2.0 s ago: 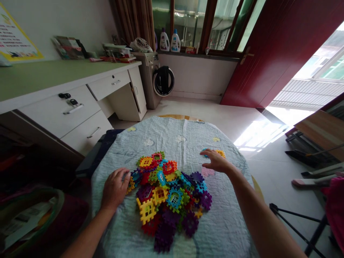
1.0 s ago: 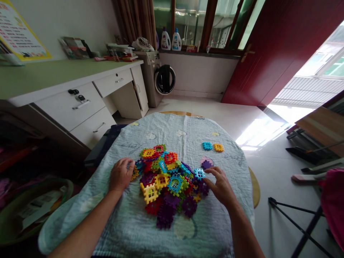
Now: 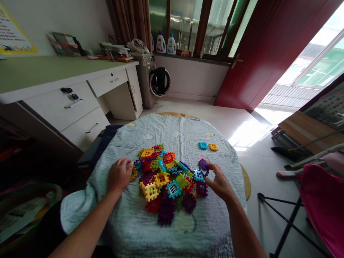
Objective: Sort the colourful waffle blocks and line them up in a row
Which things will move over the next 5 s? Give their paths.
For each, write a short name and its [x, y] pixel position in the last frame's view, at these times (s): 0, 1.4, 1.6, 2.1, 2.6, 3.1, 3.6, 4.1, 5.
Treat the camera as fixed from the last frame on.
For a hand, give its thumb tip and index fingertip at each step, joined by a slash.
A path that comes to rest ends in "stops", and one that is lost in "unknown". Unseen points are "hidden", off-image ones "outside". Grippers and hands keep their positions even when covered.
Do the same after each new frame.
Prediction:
dark purple waffle block: [204, 166] [204, 165] [203, 164] [203, 162] [191, 145] stops
right hand: [207, 179]/[205, 168] [202, 167]/[205, 161] [202, 167]/[206, 161] [201, 165]/[204, 159] [192, 149]/[190, 142] [192, 150]/[190, 143] [193, 149]/[190, 142] [204, 149]/[201, 140] [202, 149]/[199, 143]

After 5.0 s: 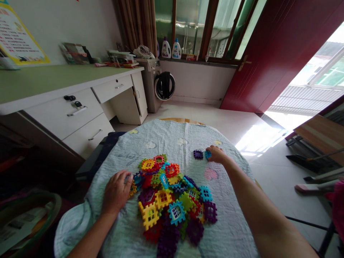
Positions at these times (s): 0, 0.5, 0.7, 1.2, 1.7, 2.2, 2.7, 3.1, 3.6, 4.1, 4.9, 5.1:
right hand: [209, 160]/[205, 152] [209, 158]/[207, 148] [219, 151]/[219, 143] [220, 159]/[226, 153] [219, 158]/[226, 153] [209, 157]/[214, 152] [208, 157]/[213, 155] [205, 154]/[211, 152] [195, 154]/[201, 151] [195, 154]/[202, 152] [207, 196]/[205, 183] [208, 187]/[208, 181]

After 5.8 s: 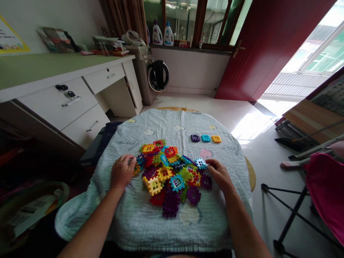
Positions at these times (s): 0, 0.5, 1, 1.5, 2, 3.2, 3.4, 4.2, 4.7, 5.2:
magenta-purple waffle block: [206, 182] [205, 187] [194, 189] [196, 162] [184, 135] stops
left hand: [135, 158]/[134, 158] [135, 158]/[135, 158] [135, 158]/[135, 158] [135, 158]/[135, 159] [136, 158]/[135, 158] [135, 159]/[135, 158] [135, 159]/[135, 158] [135, 159]/[135, 158] [135, 159]/[135, 158] [138, 143]/[140, 141]
right hand: [208, 168]/[206, 164] [207, 196]/[198, 180] [202, 202]/[186, 187] [196, 170]/[191, 159] [183, 142]/[183, 134] [185, 143]/[182, 136] [185, 143]/[181, 134] [185, 142]/[183, 135] [186, 142]/[182, 134] [201, 139]/[198, 137]

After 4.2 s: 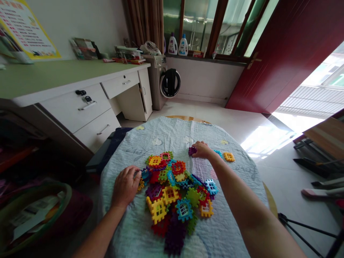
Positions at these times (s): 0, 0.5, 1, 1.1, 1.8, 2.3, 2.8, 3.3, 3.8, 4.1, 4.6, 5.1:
left hand: [140, 172]/[140, 171] [140, 172]/[140, 171] [144, 154]/[146, 151] [147, 151]/[150, 148] [146, 146]/[144, 147] [143, 146]/[142, 147] [144, 149]/[141, 143] [138, 155]/[136, 148] [135, 164]/[135, 158] stops
right hand: [193, 157]/[191, 149] [194, 156]/[191, 147] [212, 156]/[209, 154] [211, 160]/[208, 159] [212, 162]/[210, 161] [213, 163]/[210, 161] [218, 164]/[216, 161] [219, 164]/[216, 161] [217, 172]/[217, 166] [220, 172]/[217, 168] [221, 173]/[217, 169] [222, 175]/[217, 170]

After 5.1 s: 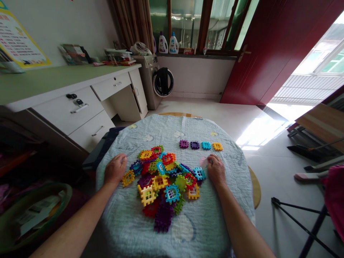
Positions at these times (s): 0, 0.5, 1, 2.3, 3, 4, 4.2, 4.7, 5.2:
turquoise waffle block: hidden hidden [186, 168] [186, 168] [186, 168] [181, 166] [181, 166] [181, 166] [165, 168]
right hand: [210, 163]/[206, 159] [209, 162]/[206, 160] [206, 160]/[207, 159] [206, 161]/[207, 159] [187, 177]/[187, 177] [182, 167]/[181, 163] [182, 166]/[180, 163] [188, 169]/[186, 168] [187, 176]/[184, 167]

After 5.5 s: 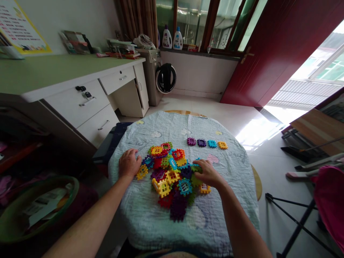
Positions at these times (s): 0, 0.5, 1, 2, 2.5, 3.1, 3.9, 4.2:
green gear piece: hidden hidden [208, 171] [207, 163] stops
lime green gear piece: [196, 180] [196, 180] [196, 180] [198, 170] [197, 171] [196, 171] [206, 173] [206, 174]
right hand: [198, 174]/[192, 164] [205, 165]/[199, 164] [215, 180]/[210, 174] [205, 177]/[202, 174] [213, 171]/[211, 170] [199, 177]/[199, 173] [206, 181]/[203, 181] [207, 181]/[207, 177]

